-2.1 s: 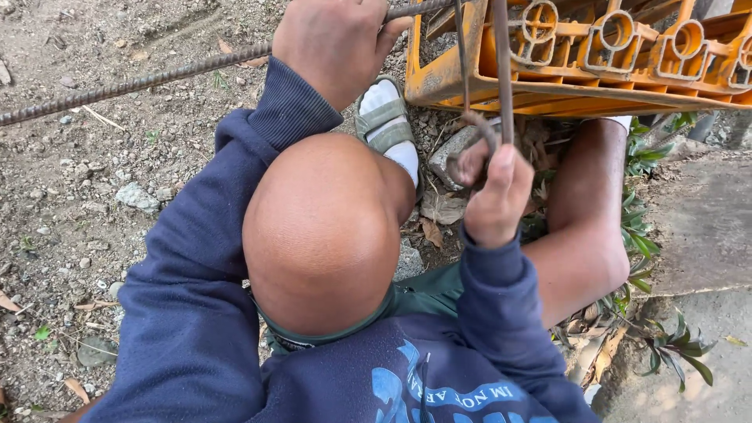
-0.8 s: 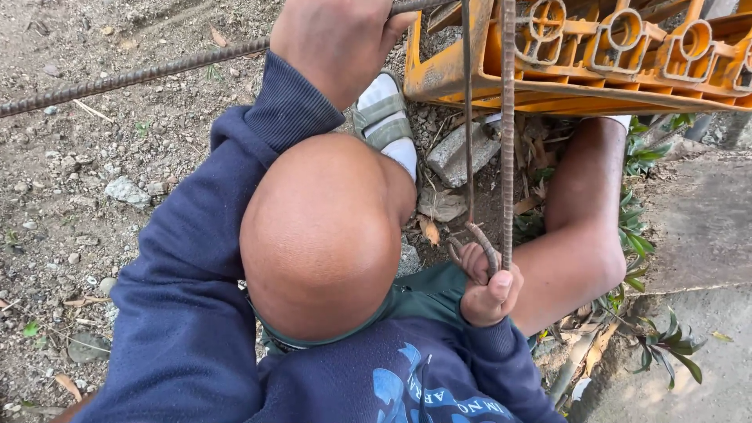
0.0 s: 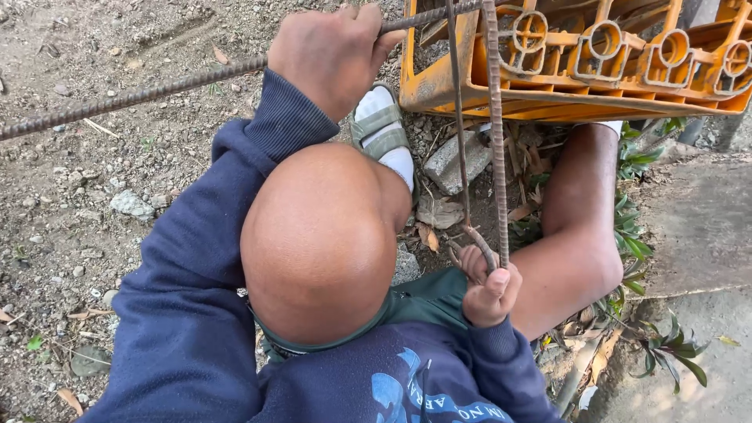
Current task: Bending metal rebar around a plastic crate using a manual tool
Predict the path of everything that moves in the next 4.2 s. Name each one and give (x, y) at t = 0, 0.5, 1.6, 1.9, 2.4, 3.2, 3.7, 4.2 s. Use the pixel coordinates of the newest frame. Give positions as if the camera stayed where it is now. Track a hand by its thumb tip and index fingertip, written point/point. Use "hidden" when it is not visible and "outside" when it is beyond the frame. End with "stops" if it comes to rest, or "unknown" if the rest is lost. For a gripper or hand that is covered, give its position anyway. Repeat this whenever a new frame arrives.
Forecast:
hacksaw with bent rebar frame: (495, 100) (494, 35) (500, 77) (491, 80) (501, 38) (497, 34) (492, 100) (490, 57)
left hand: (397, 21)/(356, 26) (397, 23)/(355, 35) (394, 20)/(355, 29) (398, 18)/(356, 30) (399, 14)/(360, 21) (397, 24)/(363, 23) (399, 23)/(371, 21) (398, 19)/(359, 24)
right hand: (506, 271)/(480, 285) (503, 151)/(476, 188) (492, 236)/(478, 254) (498, 240)/(475, 201) (514, 151)/(474, 148) (506, 139)/(471, 142) (501, 263)/(470, 260) (499, 190)/(465, 187)

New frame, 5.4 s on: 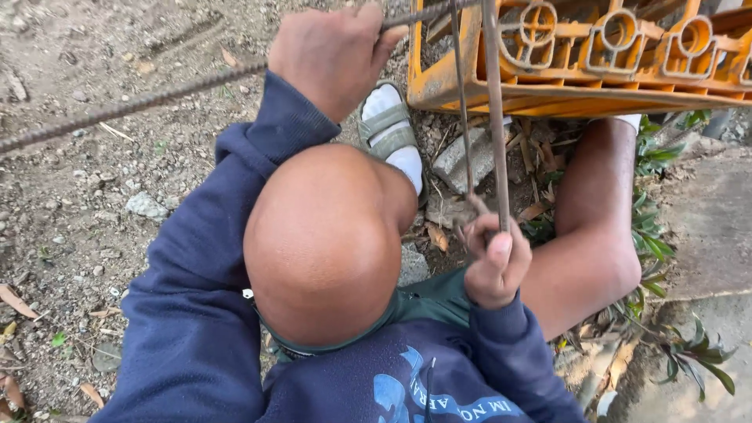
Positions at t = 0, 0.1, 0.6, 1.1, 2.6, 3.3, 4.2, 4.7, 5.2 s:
hacksaw with bent rebar frame: (493, 82) (496, 48) (493, 84) (492, 11) (486, 89) (484, 2) (484, 36) (482, 74) (484, 50)
long straight steel rebar: (253, 68) (249, 70) (257, 65) (316, 49) (343, 31) (398, 17) (402, 15) (389, 16) (394, 16)
right hand: (502, 235)/(471, 232) (504, 180)/(474, 177) (506, 267)/(479, 261) (504, 157)/(479, 149) (494, 263)/(471, 254) (503, 186)/(473, 181) (504, 211)/(477, 206) (500, 231)/(489, 218) (506, 211)/(479, 215)

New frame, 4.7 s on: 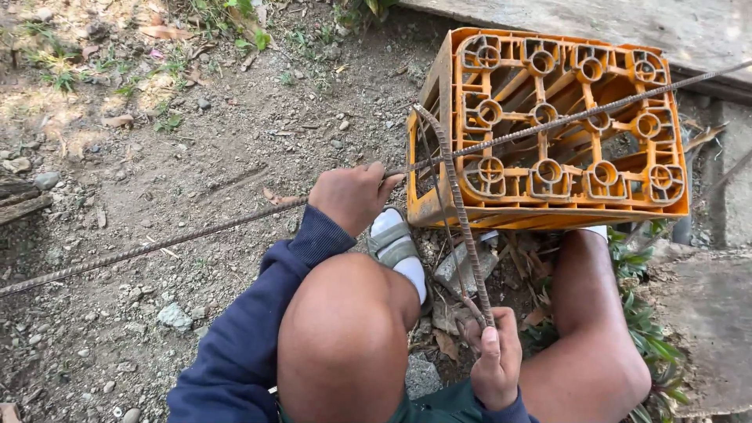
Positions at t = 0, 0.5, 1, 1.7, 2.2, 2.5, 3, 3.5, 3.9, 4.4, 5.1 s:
hacksaw with bent rebar frame: (458, 206) (455, 192) (451, 174) (446, 160) (458, 219) (466, 225) (467, 230) (451, 168) (465, 236) (452, 160) (464, 241)
right hand: (492, 331)/(482, 319) (491, 310)/(470, 315) (482, 298)/(458, 279) (475, 271)/(472, 274) (479, 332)/(471, 350) (482, 339)/(472, 352) (489, 344)/(479, 363) (470, 272)/(460, 292) (485, 351)/(478, 371) (469, 274)/(465, 276) (489, 359)/(483, 384)

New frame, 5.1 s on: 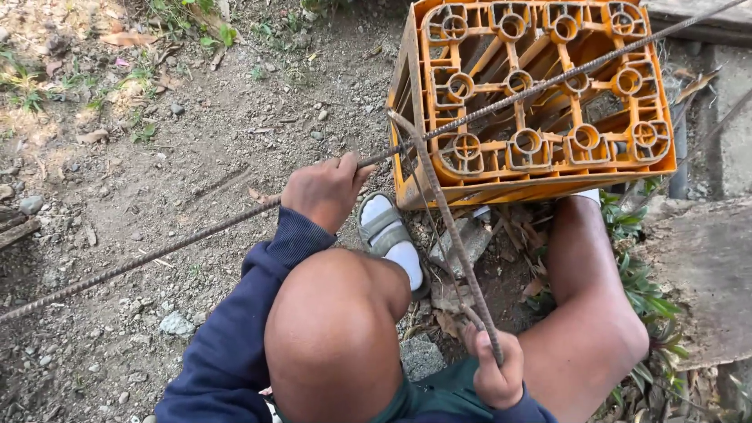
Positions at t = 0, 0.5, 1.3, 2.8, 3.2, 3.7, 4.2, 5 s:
hacksaw with bent rebar frame: (449, 220) (417, 146) (419, 142) (445, 222) (411, 138) (437, 224) (415, 145) (433, 196)
right hand: (481, 335)/(477, 360) (452, 258)/(446, 288) (449, 240)/(445, 291) (472, 335)/(470, 356) (443, 246)/(435, 270) (463, 333)/(459, 356) (455, 239)/(449, 280) (465, 305)/(461, 340)

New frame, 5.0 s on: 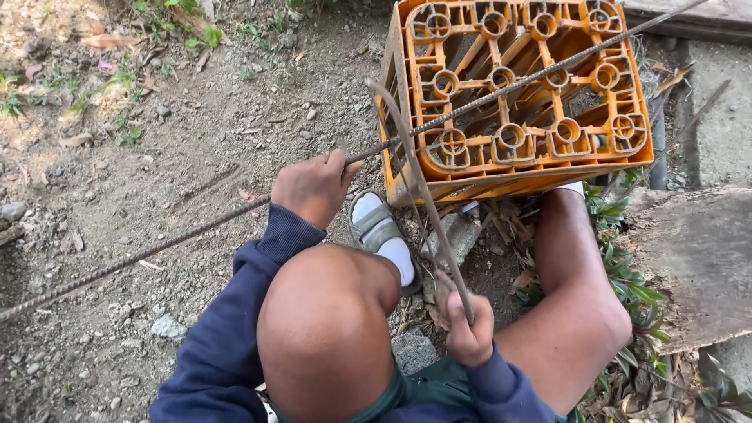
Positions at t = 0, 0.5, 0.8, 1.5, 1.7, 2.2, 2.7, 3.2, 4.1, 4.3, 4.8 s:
hacksaw with bent rebar frame: (423, 188) (412, 149) (428, 199) (420, 183) (431, 204) (407, 146) (413, 160) (419, 189) (391, 114) (418, 176) (394, 115)
right hand: (457, 294)/(454, 329) (443, 259)/(437, 295) (458, 311)/(456, 334) (446, 301)/(448, 325) (463, 316)/(463, 339) (442, 253)/(436, 291) (446, 266)/(448, 303) (446, 304)/(450, 329) (424, 223)/(428, 261) (437, 284)/(441, 318) (421, 230)/(429, 270)

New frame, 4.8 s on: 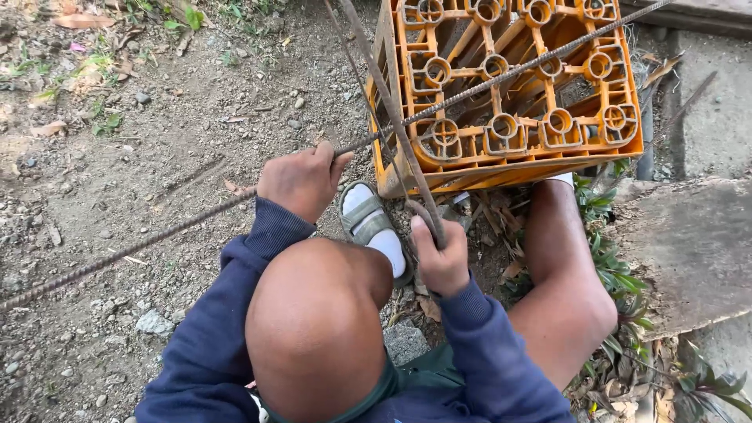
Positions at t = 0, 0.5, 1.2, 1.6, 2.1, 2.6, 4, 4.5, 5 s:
hacksaw with bent rebar frame: (388, 103) (423, 198) (409, 159) (425, 197) (385, 95) (403, 149) (390, 99) (411, 167) (405, 166)
right hand: (415, 222)/(424, 262) (434, 298)/(441, 334) (435, 278)/(423, 259) (449, 309)/(447, 328) (436, 209)/(421, 236) (461, 270)/(433, 297) (452, 229)/(431, 266) (460, 295)/(437, 315) (453, 295)/(420, 291)

